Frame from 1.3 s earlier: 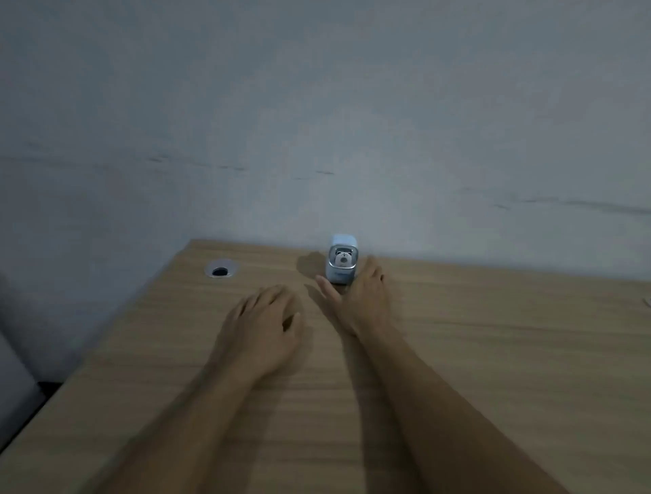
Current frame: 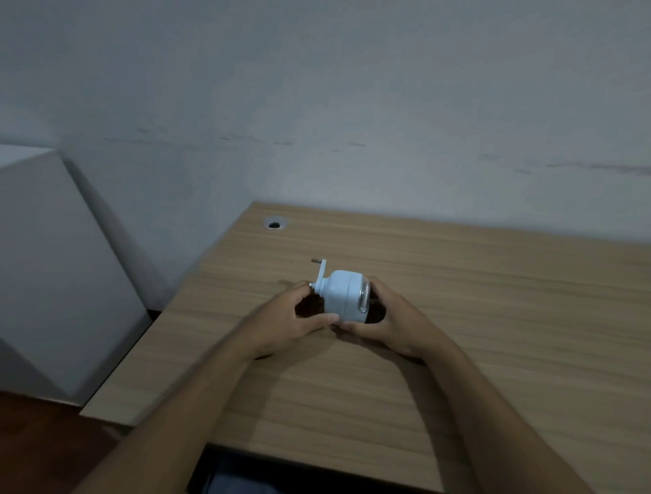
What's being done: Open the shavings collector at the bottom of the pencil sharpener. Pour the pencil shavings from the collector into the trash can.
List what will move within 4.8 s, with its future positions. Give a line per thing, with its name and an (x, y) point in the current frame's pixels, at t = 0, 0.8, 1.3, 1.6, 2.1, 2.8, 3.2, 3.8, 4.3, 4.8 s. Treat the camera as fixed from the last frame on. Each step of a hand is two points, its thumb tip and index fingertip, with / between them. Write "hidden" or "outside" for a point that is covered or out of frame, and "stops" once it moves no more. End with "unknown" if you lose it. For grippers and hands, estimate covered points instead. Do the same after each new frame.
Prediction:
light blue shavings collector tray: hidden (304, 318) (233, 321) (107, 347) outside outside outside outside outside (10, 354)
left hand: (340, 317)/(334, 285) (295, 328)/(293, 295) (220, 339)/(220, 300) (91, 372)/(92, 326) outside outside outside outside outside outside
right hand: (344, 324)/(349, 280) (348, 339)/(360, 283) (268, 317)/(272, 256) (120, 377)/(121, 313) outside/(1, 472) outside outside outside outside (4, 369)/(42, 314)

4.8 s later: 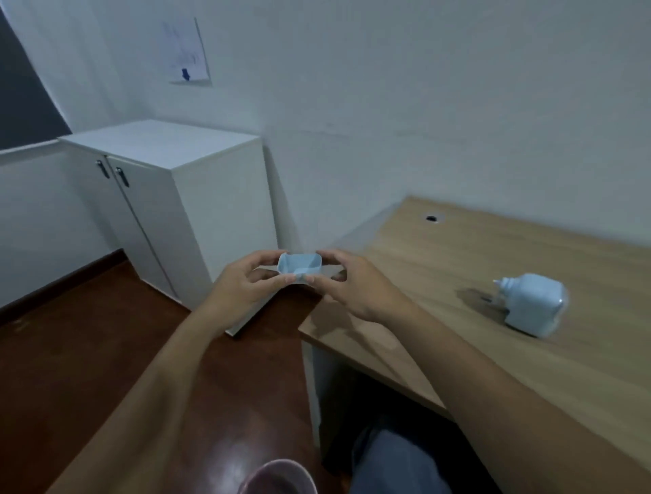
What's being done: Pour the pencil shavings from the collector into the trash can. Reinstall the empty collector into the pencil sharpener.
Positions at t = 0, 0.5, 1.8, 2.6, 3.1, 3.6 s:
light blue pencil sharpener: (534, 304) (534, 304) (546, 301) (570, 279) (577, 226) (576, 217)
light blue shavings collector tray: (300, 267) (468, 294) hidden hidden hidden hidden
left hand: (293, 275)/(290, 253) (462, 300)/(460, 278) (527, 325)/(529, 273) (518, 283)/(539, 266) (536, 246)/(559, 224) (540, 235)/(553, 216)
right hand: (304, 275)/(314, 246) (536, 299)/(562, 245) (533, 331)/(566, 313) (547, 301)/(576, 290) (556, 242)/(578, 228) (556, 234)/(576, 219)

